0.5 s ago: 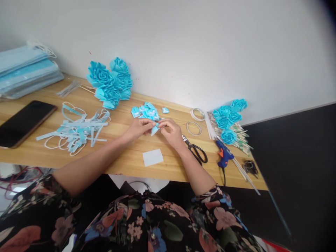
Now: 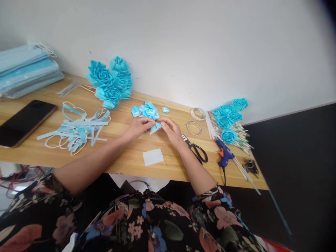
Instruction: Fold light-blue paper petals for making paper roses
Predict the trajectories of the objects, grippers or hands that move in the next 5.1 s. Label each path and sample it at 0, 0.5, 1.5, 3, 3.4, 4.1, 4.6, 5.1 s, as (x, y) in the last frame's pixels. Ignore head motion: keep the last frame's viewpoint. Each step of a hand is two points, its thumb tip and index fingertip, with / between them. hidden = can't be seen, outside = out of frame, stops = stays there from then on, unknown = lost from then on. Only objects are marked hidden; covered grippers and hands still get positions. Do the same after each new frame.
light-blue paper petal: (155, 127) (157, 126) (160, 123) (158, 121) (158, 121) (159, 124) stops
right hand: (161, 123)/(158, 123) (156, 128)/(157, 130) (161, 123)/(161, 127) (159, 125)/(160, 129) (160, 125)/(162, 130) (162, 123)/(165, 129) (161, 124)/(163, 129) (197, 115)/(195, 119)

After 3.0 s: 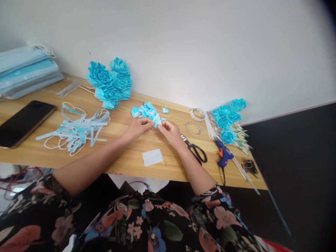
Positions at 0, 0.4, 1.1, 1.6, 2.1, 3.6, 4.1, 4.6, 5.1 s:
right hand: (158, 126)/(159, 129) (159, 125)/(161, 130) (161, 123)/(165, 130) (160, 124)/(163, 130) (196, 115)/(194, 119) (160, 130)/(160, 130) (161, 129)/(163, 129) (161, 129)/(160, 121) (162, 128)/(162, 131)

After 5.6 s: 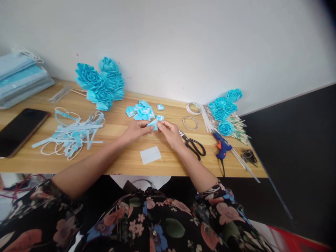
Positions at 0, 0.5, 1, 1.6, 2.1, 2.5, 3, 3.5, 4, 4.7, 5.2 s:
right hand: (158, 124)/(157, 129) (156, 127)/(156, 127) (160, 126)/(153, 125) (160, 126)/(152, 125) (161, 124)/(156, 119) (156, 128)/(157, 129) (157, 127)/(160, 130) (155, 128)/(158, 131) (157, 128)/(158, 131) (162, 123)/(163, 126) (157, 126)/(155, 122)

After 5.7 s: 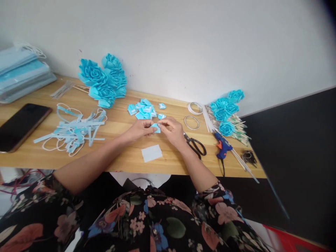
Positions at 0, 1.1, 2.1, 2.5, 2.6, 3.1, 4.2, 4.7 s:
right hand: (159, 125)/(157, 125) (161, 125)/(153, 124) (159, 126)/(161, 128) (162, 124)/(160, 128) (161, 124)/(160, 127) (159, 126)/(158, 127) (161, 126)/(154, 125) (162, 123)/(161, 130)

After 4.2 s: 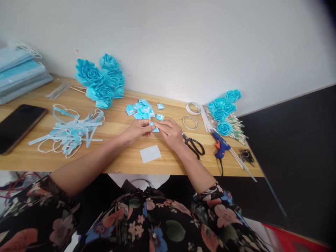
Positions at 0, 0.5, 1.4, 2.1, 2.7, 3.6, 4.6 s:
right hand: (159, 127)/(152, 125) (161, 123)/(160, 130) (159, 125)/(160, 129) (160, 124)/(160, 128) (188, 131)/(186, 130) (185, 135)/(182, 136) (161, 126)/(155, 125)

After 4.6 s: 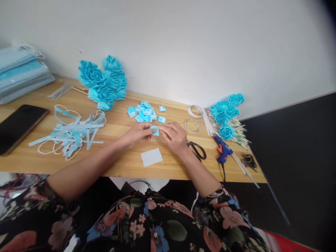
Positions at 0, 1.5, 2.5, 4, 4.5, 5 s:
left hand: (157, 131)/(152, 133) (153, 125)/(153, 129) (158, 131)/(154, 133) (155, 127)/(151, 130) (156, 127)/(151, 133) (157, 130)/(152, 136)
right hand: (162, 130)/(157, 128) (162, 132)/(154, 129) (160, 129)/(158, 121) (185, 137)/(182, 137) (189, 133)/(185, 134) (166, 127)/(159, 126)

